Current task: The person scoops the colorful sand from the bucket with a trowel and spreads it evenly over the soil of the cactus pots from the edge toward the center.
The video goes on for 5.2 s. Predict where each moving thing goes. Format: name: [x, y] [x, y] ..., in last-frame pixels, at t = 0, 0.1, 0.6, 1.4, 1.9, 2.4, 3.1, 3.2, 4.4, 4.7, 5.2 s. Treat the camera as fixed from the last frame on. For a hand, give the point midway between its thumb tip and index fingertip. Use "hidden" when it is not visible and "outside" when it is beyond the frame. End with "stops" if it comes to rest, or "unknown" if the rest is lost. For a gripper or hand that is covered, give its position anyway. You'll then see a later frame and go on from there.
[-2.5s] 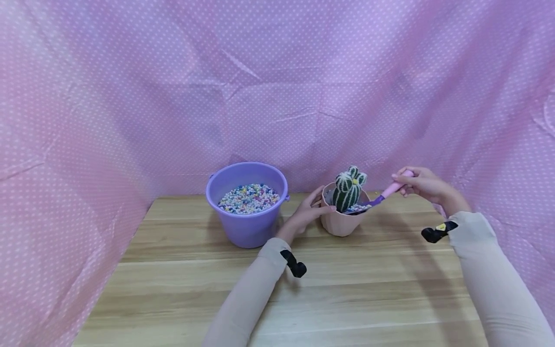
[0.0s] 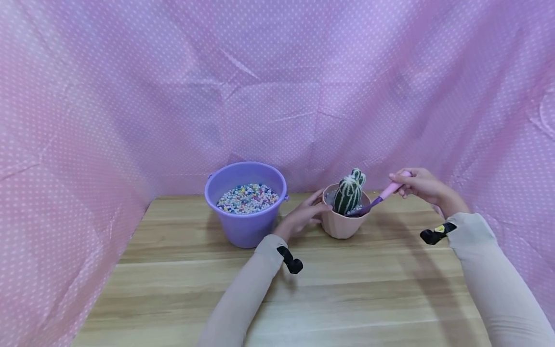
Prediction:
purple trowel with pink handle: [379, 199] [379, 198] [377, 198] [393, 194] [399, 194] [393, 165] [281, 176] [274, 180] [251, 194] stops
left hand: [328, 199] [328, 199] [328, 200] [328, 201] [328, 202] [329, 188] [217, 187] [216, 189] stops
right hand: [391, 181] [391, 180] [389, 179] [409, 176] [420, 172] [421, 144] [291, 149] [281, 155] [257, 179] stops

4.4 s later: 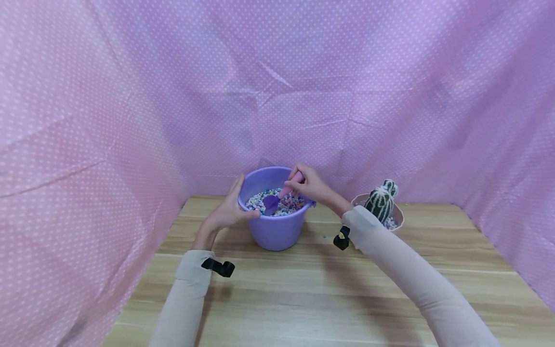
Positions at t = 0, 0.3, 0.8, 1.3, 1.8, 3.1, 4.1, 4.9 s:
purple trowel with pink handle: [280, 197] [281, 197] [281, 198] [281, 197] [282, 197] [282, 196] [284, 193] [291, 187]
right hand: [286, 183] [288, 184] [287, 183] [287, 183] [289, 183] [291, 181] [295, 177] [307, 173]

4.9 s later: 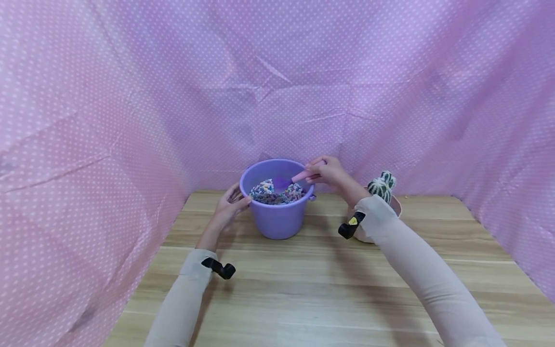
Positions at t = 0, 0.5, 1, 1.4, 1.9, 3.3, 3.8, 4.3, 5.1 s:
purple trowel with pink handle: [290, 181] [296, 179] [304, 175] [311, 166] [320, 161] [445, 174] [442, 195] [438, 197] [431, 199]
left hand: [243, 191] [243, 191] [243, 191] [243, 191] [243, 191] [352, 208] [353, 205] stops
right hand: [306, 168] [312, 164] [319, 157] [328, 148] [341, 141] [478, 154] [473, 178] unknown

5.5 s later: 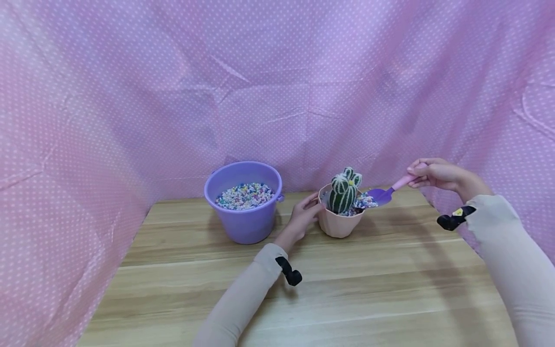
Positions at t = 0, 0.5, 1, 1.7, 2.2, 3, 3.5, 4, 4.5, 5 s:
purple trowel with pink handle: [390, 191] [391, 189] [390, 188] [387, 188] [385, 188] [383, 186] [384, 184] [382, 184] stops
right hand: [411, 173] [410, 172] [410, 170] [408, 168] [405, 169] [403, 166] [401, 164] [399, 163] stops

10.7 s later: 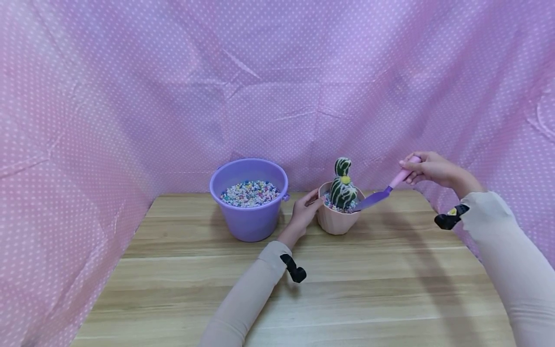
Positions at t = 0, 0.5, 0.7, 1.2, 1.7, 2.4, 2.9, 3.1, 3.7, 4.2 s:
purple trowel with pink handle: [388, 189] [395, 185] [397, 180] [392, 167] [366, 157] [285, 164] [267, 174] [263, 177] [253, 182] [251, 183]
left hand: [321, 193] [320, 193] [321, 193] [321, 193] [326, 198] [212, 170] [212, 184] [213, 185] [214, 188] [213, 191]
right hand: [402, 166] [410, 161] [415, 154] [417, 139] [393, 128] [300, 141] [272, 154] [269, 155] [261, 163] [261, 165]

